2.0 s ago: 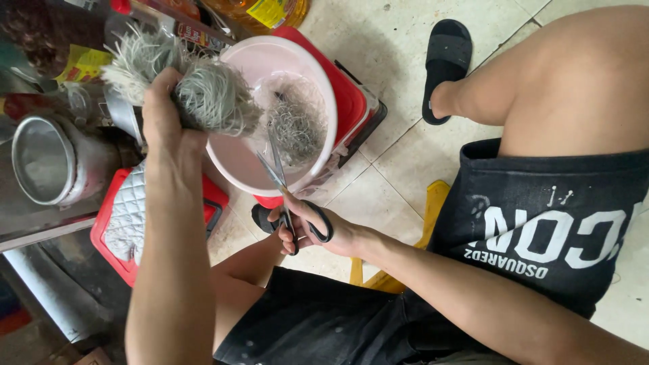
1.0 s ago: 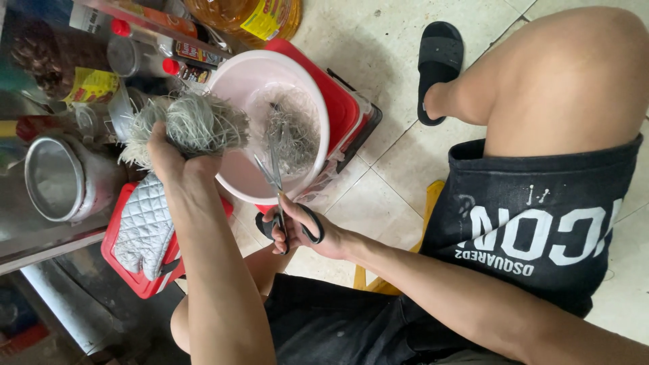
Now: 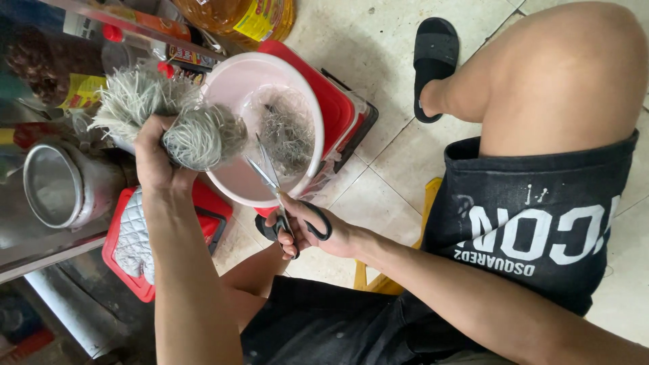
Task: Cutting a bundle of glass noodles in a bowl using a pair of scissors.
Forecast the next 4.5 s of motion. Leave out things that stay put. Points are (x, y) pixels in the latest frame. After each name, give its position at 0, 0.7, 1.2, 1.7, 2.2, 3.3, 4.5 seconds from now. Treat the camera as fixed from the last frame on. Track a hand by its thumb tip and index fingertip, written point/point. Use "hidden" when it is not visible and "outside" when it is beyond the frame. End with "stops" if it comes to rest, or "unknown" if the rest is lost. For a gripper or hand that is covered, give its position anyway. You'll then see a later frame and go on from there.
bundle of grey glass noodles: (172, 120) (184, 112) (174, 110) (205, 126) (203, 127) (183, 119) (186, 122)
black-handled scissors: (281, 197) (281, 191) (284, 184) (280, 161) (281, 169) (272, 195) (281, 190)
left hand: (170, 119)/(180, 100) (190, 117)/(194, 101) (188, 110)/(166, 86) (222, 123)/(205, 113) (217, 123)/(202, 112) (182, 114)/(172, 106) (180, 113)/(186, 96)
right hand: (289, 192)/(271, 228) (271, 194)/(282, 220) (293, 175)/(271, 212) (295, 132)/(253, 180) (290, 146)/(268, 180) (263, 194)/(268, 223) (284, 189)/(267, 218)

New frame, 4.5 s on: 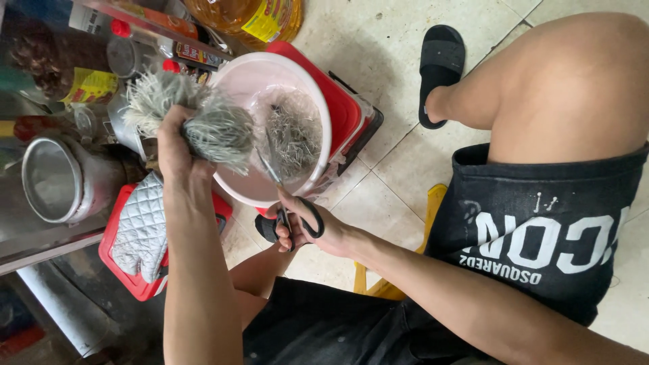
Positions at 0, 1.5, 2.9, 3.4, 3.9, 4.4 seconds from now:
bundle of grey glass noodles: (191, 120) (211, 139) (237, 154) stops
black-handled scissors: (284, 191) (295, 182) (277, 163) (282, 163) (270, 163) (282, 175)
left hand: (185, 110)/(192, 94) (214, 142)/(206, 116) (238, 157)/(239, 128) (237, 153)/(243, 140) (249, 153)/(250, 144) (243, 154)/(243, 140)
right hand: (288, 189)/(269, 219) (278, 181)/(296, 205) (256, 163)/(283, 183) (263, 162)/(292, 190) (255, 164)/(285, 191) (262, 179)/(295, 199)

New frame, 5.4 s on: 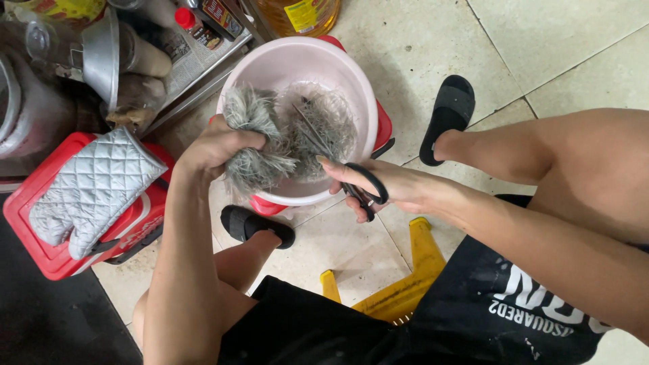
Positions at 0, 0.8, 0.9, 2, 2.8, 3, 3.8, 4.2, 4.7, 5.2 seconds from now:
bundle of grey glass noodles: (253, 138) (258, 149) (257, 147) (240, 129) (243, 134) (262, 143) (269, 144) (258, 142) (288, 128) (282, 127)
black-handled scissors: (337, 164) (336, 168) (334, 165) (328, 173) (321, 166) (325, 157) (330, 174) (339, 155) (334, 165) (333, 170)
left hand: (265, 146)/(265, 114) (268, 154)/(258, 108) (261, 152)/(270, 134) (239, 132)/(245, 117) (239, 133)/(251, 115) (259, 144)/(267, 131) (274, 144)/(280, 132) (268, 145)/(270, 106) (288, 145)/(273, 131) (280, 144)/(269, 132)
right hand: (329, 161)/(334, 197) (325, 168)/(337, 199) (330, 163)/(334, 202) (326, 167)/(323, 207) (328, 159)/(311, 204) (328, 147)/(317, 192) (322, 157)/(321, 194) (329, 155)/(337, 192) (320, 169)/(338, 195) (319, 176)/(337, 204)

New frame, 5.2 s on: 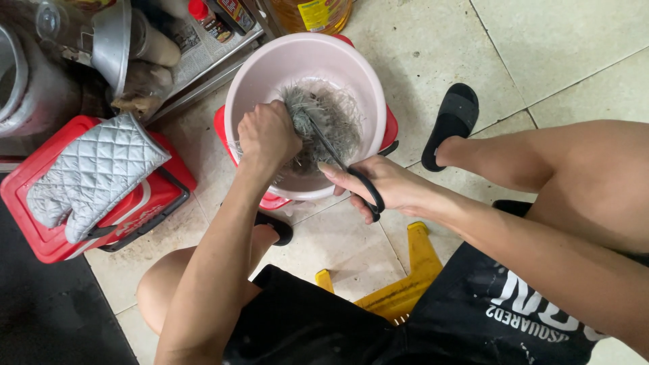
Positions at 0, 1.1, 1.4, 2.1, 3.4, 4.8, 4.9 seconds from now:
bundle of grey glass noodles: (290, 122) (284, 120) (291, 126) (281, 122) (281, 120) (275, 131) (272, 129)
black-handled scissors: (341, 165) (340, 167) (338, 157) (339, 163) (343, 158) (339, 149) (342, 147)
left hand: (287, 139)/(277, 126) (272, 128)/(271, 119) (278, 132)/(275, 121) (266, 128)/(263, 113) (269, 132)/(269, 111) (288, 125)/(285, 90) (283, 122)/(285, 97)
right hand: (327, 170)/(342, 200) (327, 167)/(341, 198) (330, 150)/(334, 190) (332, 157)/(339, 195) (330, 160)/(339, 191) (325, 156)/(349, 188) (327, 153)/(353, 179)

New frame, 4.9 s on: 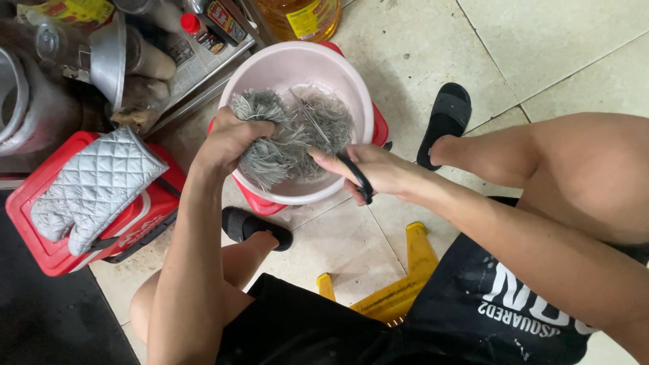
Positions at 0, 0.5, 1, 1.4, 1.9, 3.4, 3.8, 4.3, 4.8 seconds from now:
bundle of grey glass noodles: (264, 136) (251, 137) (249, 126) (238, 126) (233, 127) (257, 101) (254, 106) (252, 107) (261, 107)
black-handled scissors: (331, 150) (342, 134) (327, 139) (336, 123) (331, 130) (346, 150) stops
left hand: (274, 128)/(275, 104) (260, 128)/(248, 98) (261, 122)/(233, 92) (244, 115)/(222, 83) (237, 115)/(219, 89) (275, 105)/(222, 71) (273, 111)/(219, 73) (281, 112)/(214, 68) (273, 110)/(267, 92)
right hand: (317, 157)/(346, 181) (361, 157)/(372, 131) (345, 162)/(357, 135) (370, 136)/(365, 116) (363, 145)/(357, 125) (281, 163)/(279, 58) (284, 156)/(273, 100) (268, 148)/(242, 115) (278, 136)/(268, 128)

